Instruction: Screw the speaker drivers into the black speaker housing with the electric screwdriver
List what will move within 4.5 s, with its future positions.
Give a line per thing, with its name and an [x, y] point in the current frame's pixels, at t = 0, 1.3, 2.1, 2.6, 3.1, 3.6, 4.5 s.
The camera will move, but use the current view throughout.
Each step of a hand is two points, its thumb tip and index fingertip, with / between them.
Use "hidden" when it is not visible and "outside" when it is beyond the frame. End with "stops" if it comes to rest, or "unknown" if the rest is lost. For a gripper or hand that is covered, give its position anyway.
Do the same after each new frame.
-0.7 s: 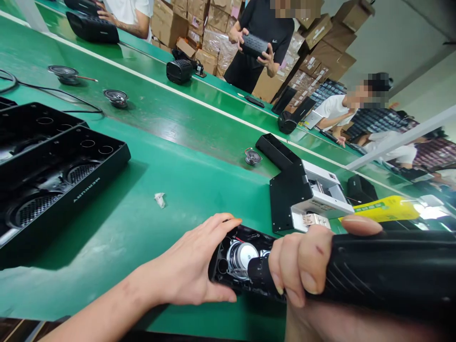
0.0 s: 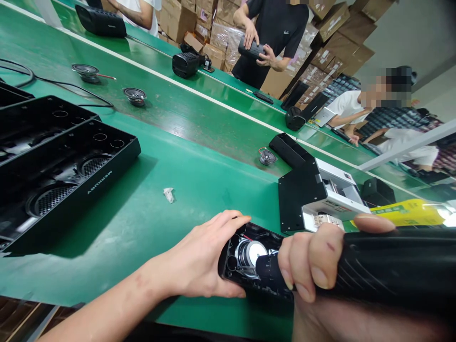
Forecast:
black electric screwdriver: [378, 269] [383, 281] outside outside outside outside outside
black speaker housing with two drivers: [272, 266] [271, 268] [256, 269] [263, 267] [246, 256] [232, 235] [233, 244]
left hand: [243, 302]/[252, 222] [237, 303]/[252, 224] [245, 317]/[248, 220] [241, 257]/[233, 267] [235, 265]/[238, 266] [230, 262]/[231, 254] [251, 245]/[249, 238]

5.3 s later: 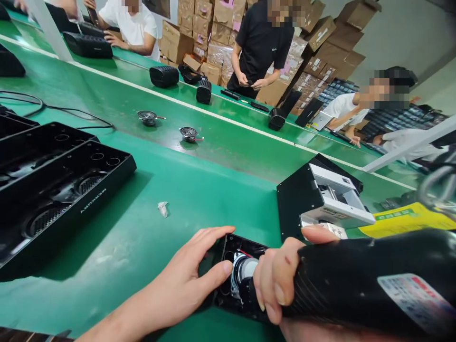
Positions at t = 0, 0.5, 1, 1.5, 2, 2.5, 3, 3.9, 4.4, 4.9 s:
black electric screwdriver: [346, 280] [354, 286] [410, 296] [400, 288] [372, 268] [341, 237] [339, 251] outside outside [437, 272]
black speaker housing with two drivers: [260, 285] [263, 285] [270, 286] [272, 290] [274, 286] [277, 287] [281, 289] [264, 280] [267, 276] [266, 276]
left hand: [231, 262]/[236, 233] [228, 259]/[233, 229] [224, 250]/[226, 228] [227, 252]/[230, 230] [228, 252]/[229, 230] [230, 251]/[227, 229] [236, 255]/[231, 231] [220, 263]/[230, 259] [225, 268]/[234, 258] [220, 269]/[227, 266]

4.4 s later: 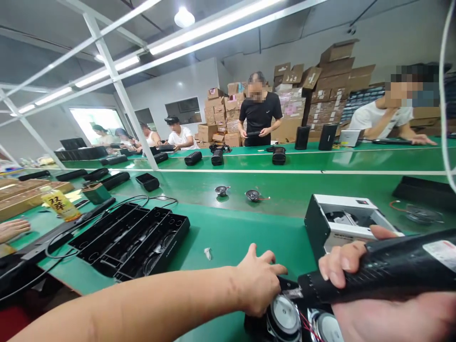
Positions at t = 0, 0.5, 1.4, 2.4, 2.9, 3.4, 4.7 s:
black electric screwdriver: [385, 269] [368, 263] [282, 229] [288, 254] [284, 249] [295, 247] [261, 241]
left hand: [263, 306]/[271, 298] [260, 310]/[265, 304] [258, 275]/[265, 275] stops
right hand: outside/[370, 234] outside/[353, 232] [302, 223]/[271, 212] [305, 265]/[280, 231] [300, 243]/[279, 232] [316, 230]/[286, 220] [267, 228]/[253, 242]

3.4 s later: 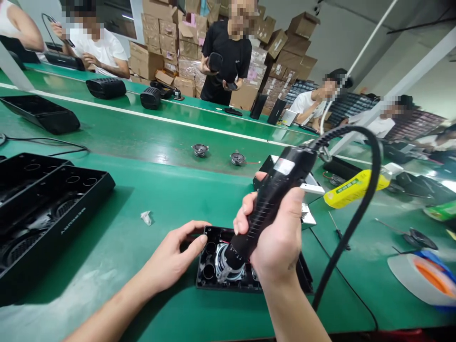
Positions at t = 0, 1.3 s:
black electric screwdriver: [267, 204] [232, 202]
right hand: [303, 184]/[257, 176] [245, 184]/[217, 204]

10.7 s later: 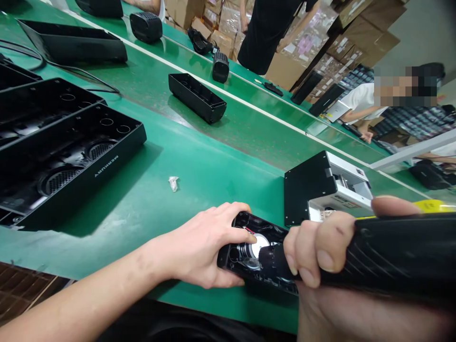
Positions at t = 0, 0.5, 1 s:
black electric screwdriver: hidden [379, 264] [381, 303]

